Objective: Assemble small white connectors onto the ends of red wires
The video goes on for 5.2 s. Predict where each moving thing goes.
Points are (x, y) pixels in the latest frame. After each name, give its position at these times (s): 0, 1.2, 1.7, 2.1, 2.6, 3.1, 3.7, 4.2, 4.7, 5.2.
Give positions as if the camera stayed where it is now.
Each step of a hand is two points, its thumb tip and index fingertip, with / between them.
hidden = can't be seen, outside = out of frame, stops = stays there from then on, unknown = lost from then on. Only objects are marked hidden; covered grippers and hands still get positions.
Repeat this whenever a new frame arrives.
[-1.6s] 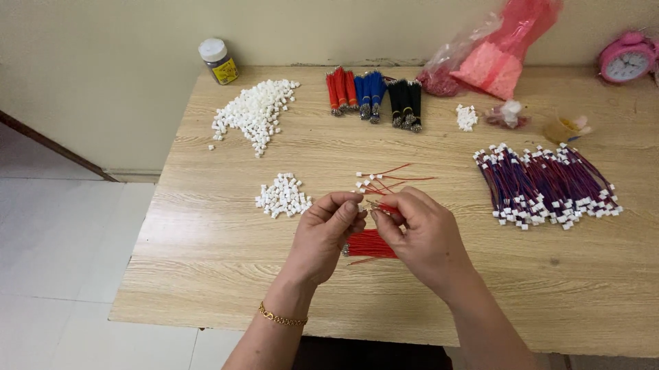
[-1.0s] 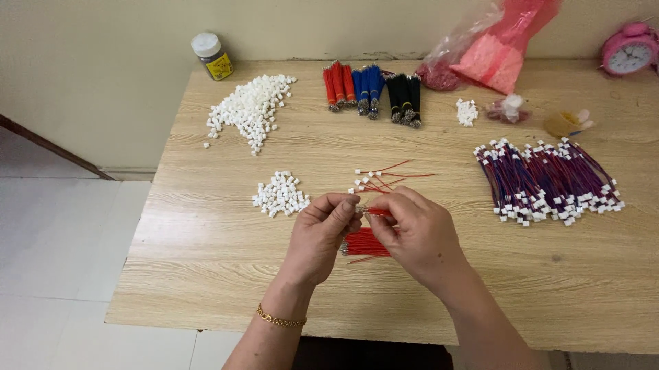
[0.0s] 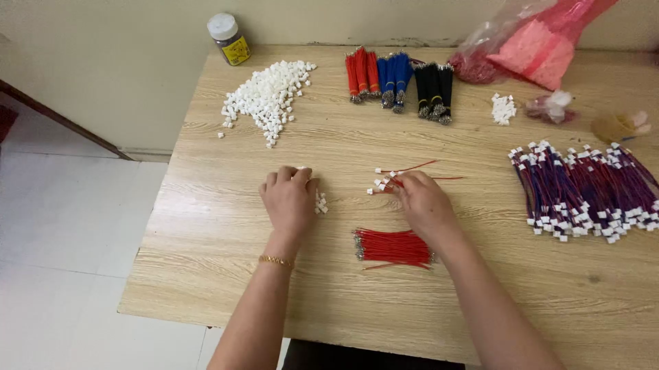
small bunch of red wires: (396, 183) (419, 217) (454, 250) (448, 275) (428, 259) (403, 230) (403, 167) (424, 175) (428, 205) (425, 226)
small white connector: hidden (390, 214) (402, 241) (394, 250) (389, 234) (380, 220) (384, 178) hidden hidden hidden
left hand: (316, 180)/(311, 174) (389, 219)/(393, 211) (392, 237)/(401, 232) (382, 241)/(400, 238) (376, 225)/(390, 221) (375, 207)/(385, 203) (320, 189)/(315, 180) (312, 185)/(312, 185) (337, 181)/(336, 179) (395, 226)/(394, 216)
right hand: (400, 190)/(397, 185) (404, 217)/(398, 218) (423, 255)/(421, 243) (419, 278)/(420, 269) (401, 259)/(403, 251) (386, 232)/(388, 228) (406, 174)/(401, 167) (418, 176)/(413, 179) (415, 213)/(413, 214) (403, 229)/(399, 226)

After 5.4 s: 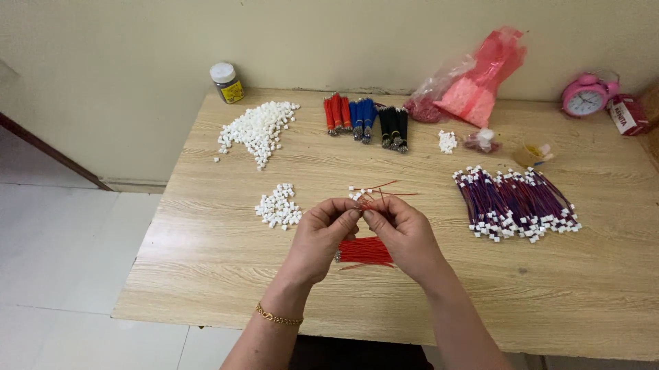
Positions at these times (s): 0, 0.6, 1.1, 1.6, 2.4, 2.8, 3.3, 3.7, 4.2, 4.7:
small bunch of red wires: (379, 209) (377, 208) (369, 210) (367, 209) (362, 203) (370, 192) (371, 188) (367, 207) (368, 215) (368, 216)
small white connector: (357, 208) (343, 207) (341, 205) (343, 206) (351, 202) (360, 193) hidden hidden hidden hidden
left hand: (358, 212)/(359, 209) (335, 202)/(348, 198) (333, 200)/(338, 199) (334, 203)/(339, 200) (347, 205)/(347, 199) (301, 208)/(300, 202) (307, 211)/(306, 211) (316, 208)/(317, 203) (300, 234)/(298, 224) (314, 231)/(310, 229)
right hand: (365, 211)/(362, 211) (363, 210)/(361, 213) (356, 214)/(358, 220) (354, 212)/(355, 219) (354, 205)/(357, 213) (367, 197)/(370, 202) (362, 191)/(362, 196) (356, 202)/(350, 211) (357, 219)/(356, 216) (357, 222)/(355, 219)

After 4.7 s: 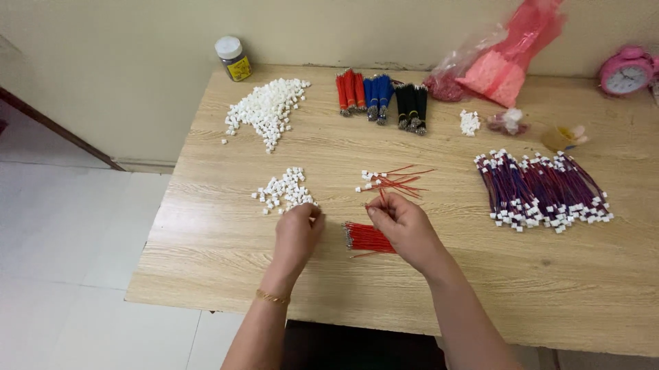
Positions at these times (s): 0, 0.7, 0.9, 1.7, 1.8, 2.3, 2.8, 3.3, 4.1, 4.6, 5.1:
small bunch of red wires: (384, 206) (396, 205) (398, 207) (397, 223) (394, 224) (374, 219) (378, 179) (377, 198) (384, 203) (381, 205) (377, 208)
small white connector: (312, 218) (365, 206) (358, 203) (359, 206) (360, 207) (361, 214) (366, 182) hidden hidden hidden hidden
left hand: (326, 219)/(322, 216) (359, 205)/(364, 202) (352, 201)/(362, 193) (350, 201)/(360, 203) (351, 201)/(361, 204) (358, 206)/(363, 212) (320, 209)/(313, 202) (335, 198)/(335, 186) (358, 203)/(362, 200) (347, 199)/(356, 198) (347, 201)/(353, 200)
right hand: (372, 212)/(369, 208) (375, 205)/(370, 204) (375, 207)/(373, 207) (371, 214)/(376, 215) (371, 215)/(376, 216) (365, 217)/(369, 215) (376, 182)/(373, 178) (369, 198)/(364, 198) (369, 206)/(367, 200) (366, 211)/(366, 208) (365, 213)/(368, 213)

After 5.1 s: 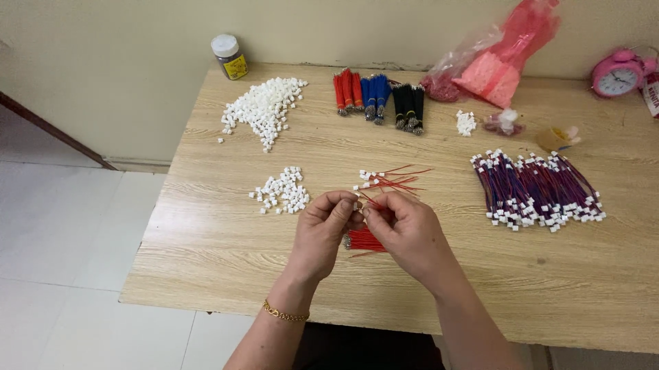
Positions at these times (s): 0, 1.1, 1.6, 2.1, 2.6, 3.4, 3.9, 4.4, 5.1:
small bunch of red wires: (378, 207) (375, 173) (375, 201) (385, 206) (384, 203) (379, 208) (377, 213) (375, 194) (382, 184)
small white connector: (358, 206) (363, 180) hidden hidden hidden hidden hidden hidden hidden
small white connector: hidden hidden hidden (361, 206) (355, 204) (353, 203) (357, 206) (359, 192) hidden
left hand: (346, 200)/(353, 199) (310, 213)/(306, 206) (343, 206)/(341, 199) (360, 209)/(362, 207) (349, 202)/(359, 196) (343, 199)/(353, 206) (348, 200)/(356, 209) (330, 199)/(328, 196) (309, 200)/(306, 199)
right hand: (365, 212)/(368, 212) (374, 177)/(370, 172) (363, 203)/(361, 202) (373, 203)/(370, 205) (371, 204)/(367, 201) (368, 214)/(372, 211) (365, 211)/(369, 212) (367, 197)/(366, 195) (376, 189)/(372, 186)

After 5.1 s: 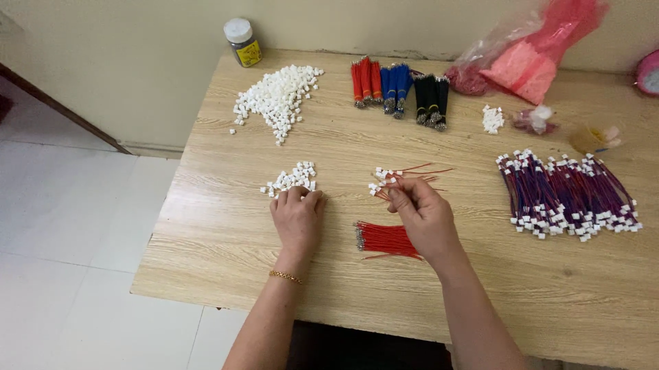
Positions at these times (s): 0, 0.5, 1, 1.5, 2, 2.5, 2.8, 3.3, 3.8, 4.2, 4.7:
small bunch of red wires: (402, 187) (397, 204) (395, 210) (396, 212) (408, 218) (407, 226) (405, 226) (401, 221) (389, 200) (395, 182) (389, 208)
small white connector: hidden hidden (374, 207) (379, 203) (370, 206) (373, 208) (373, 209) (379, 216) (375, 201) (380, 183) hidden
left hand: (322, 198)/(320, 198) (329, 198)/(327, 195) (372, 212)/(375, 204) (372, 209)/(377, 203) (363, 207)/(367, 198) (367, 214)/(369, 204) (367, 214)/(368, 205) (369, 218)/(369, 211) (343, 207)/(346, 196) (320, 208)/(317, 198) (359, 204)/(358, 189)
right hand: (395, 192)/(391, 189) (396, 206)/(386, 201) (394, 216)/(386, 211) (391, 215)/(380, 208) (391, 219)/(388, 214) (393, 223)/(392, 219) (389, 225)/(389, 222) (390, 223)/(393, 223) (384, 205)/(386, 203) (396, 184)/(393, 181) (380, 208)/(375, 207)

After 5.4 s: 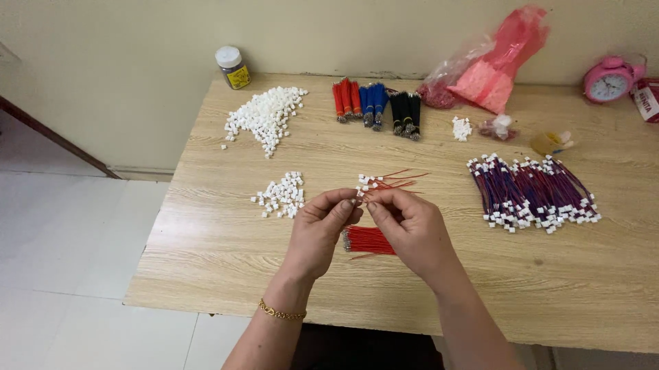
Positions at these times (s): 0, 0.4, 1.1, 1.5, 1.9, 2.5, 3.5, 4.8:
small bunch of red wires: hidden hidden hidden hidden hidden (358, 234) (374, 198) (377, 204)
left hand: (349, 202)/(355, 192) (347, 204)/(351, 194) (347, 205)/(350, 195) (350, 206)/(351, 196) (323, 202)/(321, 188) (356, 254)/(353, 242) (351, 221)/(345, 197) (333, 203)/(335, 196)
right hand: (370, 205)/(363, 202) (368, 208)/(363, 206) (361, 209)/(361, 212) (359, 208)/(360, 210) (364, 191)/(365, 189) (360, 241)/(364, 229) (382, 206)/(375, 203) (365, 208)/(365, 210)

